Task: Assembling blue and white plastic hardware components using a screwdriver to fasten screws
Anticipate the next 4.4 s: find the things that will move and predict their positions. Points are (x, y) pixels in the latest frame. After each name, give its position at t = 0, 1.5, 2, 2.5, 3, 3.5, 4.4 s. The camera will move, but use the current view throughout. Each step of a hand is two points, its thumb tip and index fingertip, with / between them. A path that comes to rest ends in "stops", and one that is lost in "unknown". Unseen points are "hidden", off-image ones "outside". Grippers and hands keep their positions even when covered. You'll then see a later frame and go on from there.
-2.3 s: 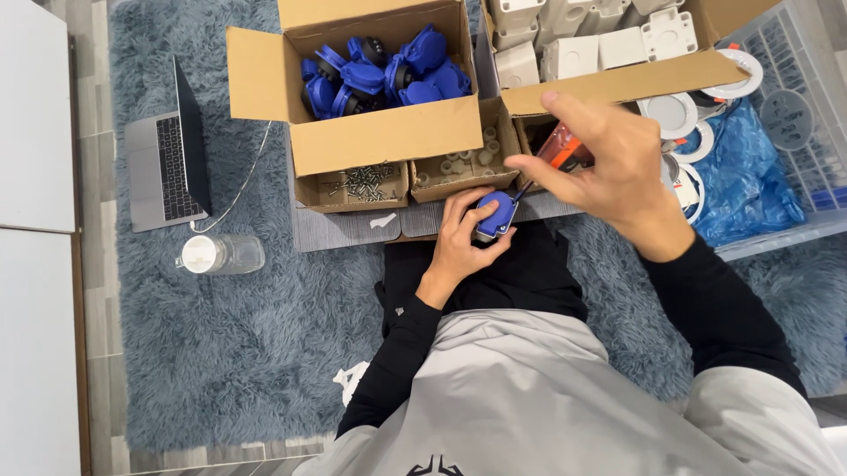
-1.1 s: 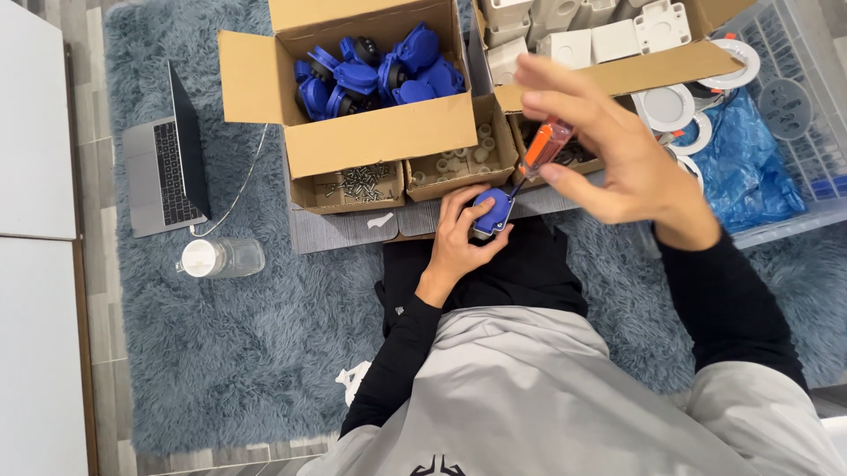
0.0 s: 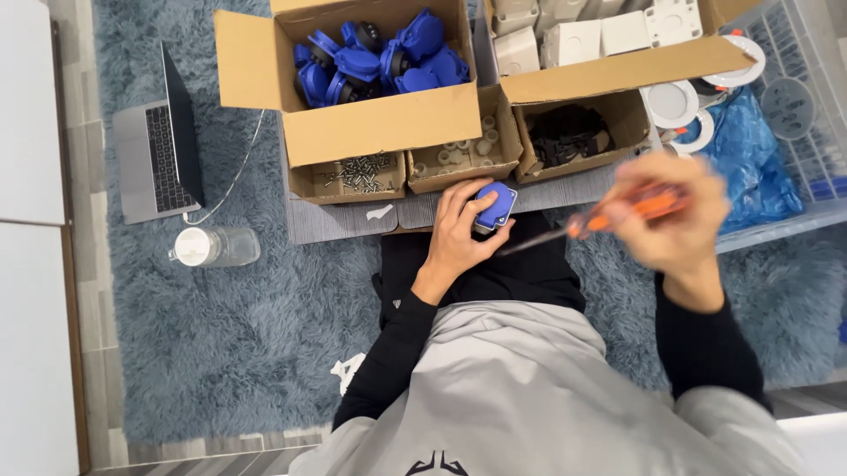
orange-handled screwdriver: (611, 217) (480, 309) stops
assembled blue and white socket: (492, 209) (491, 244) (500, 245) (489, 246) (487, 251) (486, 249) (497, 276)
left hand: (507, 220)/(496, 194) (498, 271)/(484, 208) (503, 285)/(481, 205) (492, 284)/(475, 218) (485, 275)/(472, 216) (493, 281)/(479, 234) (489, 291)/(474, 238)
right hand: (600, 199)/(620, 172) (509, 269)/(512, 209) (508, 271)/(512, 210) (512, 286)/(510, 200) (500, 278)/(506, 223) (514, 249)/(497, 211) (495, 296)/(492, 254)

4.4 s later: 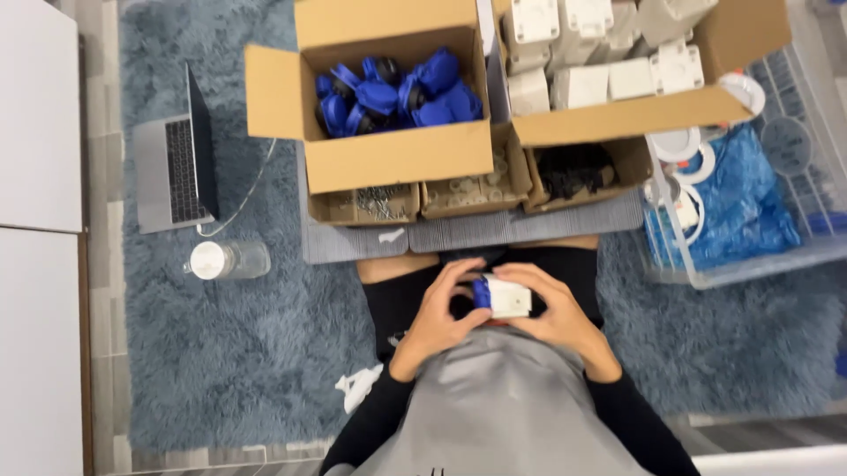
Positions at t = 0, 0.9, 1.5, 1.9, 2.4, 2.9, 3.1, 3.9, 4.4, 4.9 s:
assembled blue and white socket: (503, 297) (634, 319) (655, 313) (763, 287) (515, 295) (499, 297) (503, 290) (501, 278) (492, 270) (472, 271)
left hand: (494, 312)/(482, 260) (373, 343)/(365, 318) (358, 324)/(358, 319) (384, 289)/(383, 289) (481, 317)/(479, 258) (486, 321)/(472, 265) (494, 320)/(479, 268) (476, 246)/(479, 246) (450, 235)/(461, 235) (477, 285)/(460, 237)
right hand: (500, 317)/(499, 276) (618, 310)/(650, 318) (641, 303)/(672, 318) (746, 289)/(800, 304) (501, 315)/(519, 283) (495, 328)/(511, 269) (517, 290)/(513, 232) (501, 282)/(498, 257) (487, 293)/(499, 241) (487, 302)/(491, 227)

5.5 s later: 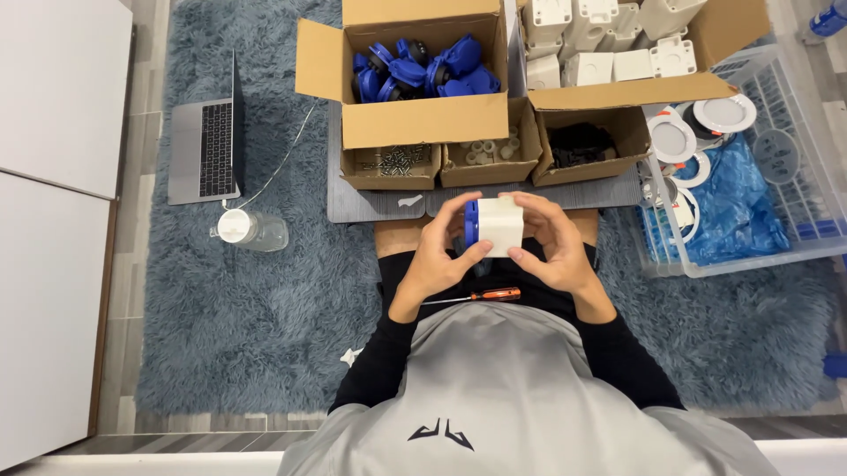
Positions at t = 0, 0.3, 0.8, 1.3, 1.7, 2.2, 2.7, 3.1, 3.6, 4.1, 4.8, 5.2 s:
assembled blue and white socket: (494, 226) (496, 227) (493, 223) (496, 222) (503, 219) (499, 217) (581, 222) (816, 153) (709, 217) (680, 229) (670, 227) (670, 227)
left hand: (492, 247)/(479, 191) (497, 259)/(483, 204) (493, 255)/(475, 194) (488, 246)/(476, 192) (501, 260)/(489, 208) (495, 251)/(479, 189) (507, 255)/(507, 215) (507, 259)/(511, 236) (511, 262)/(516, 240) (466, 189)/(467, 171) (409, 86)/(406, 55) (398, 74)/(412, 55)
right hand: (508, 250)/(517, 198) (529, 236)/(509, 188) (514, 261)/(512, 193) (504, 256)/(513, 205) (536, 230)/(513, 185) (512, 264)/(513, 196) (530, 258)/(536, 202) (736, 208)/(796, 179) (684, 240)/(690, 222) (664, 241)/(678, 231) (687, 207)/(701, 202) (623, 149)/(623, 125)

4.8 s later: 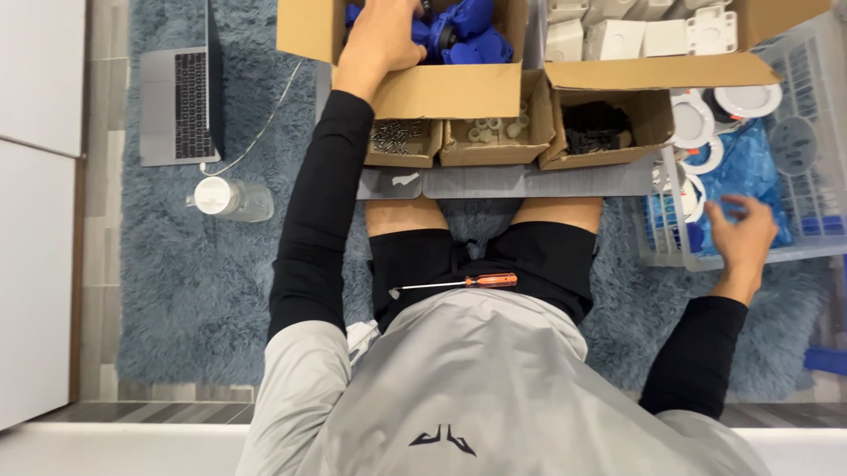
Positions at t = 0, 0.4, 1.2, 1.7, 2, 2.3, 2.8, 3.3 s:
blue socket cover with black core: (404, 24) (409, 32) (499, 206) (496, 194) (496, 194) (499, 191) (510, 192) (510, 192)
black rubber gasket: hidden hidden hidden hidden (615, 127) (621, 143) (511, 195) (511, 192)
left hand: (418, 50)/(416, 13) (411, 42)/(429, 19) (505, 222)/(502, 188) (502, 211)/(497, 176) (502, 210)/(497, 175) (498, 207)/(486, 178) (507, 200)/(508, 187) (496, 197)/(503, 192)
right hand: (706, 203)/(721, 197) (662, 147)/(665, 119) (578, 135)/(574, 131) (594, 130)/(586, 127) (632, 131)/(639, 129) (628, 153)/(639, 144) (528, 196)/(534, 186) (522, 198)/(528, 196)

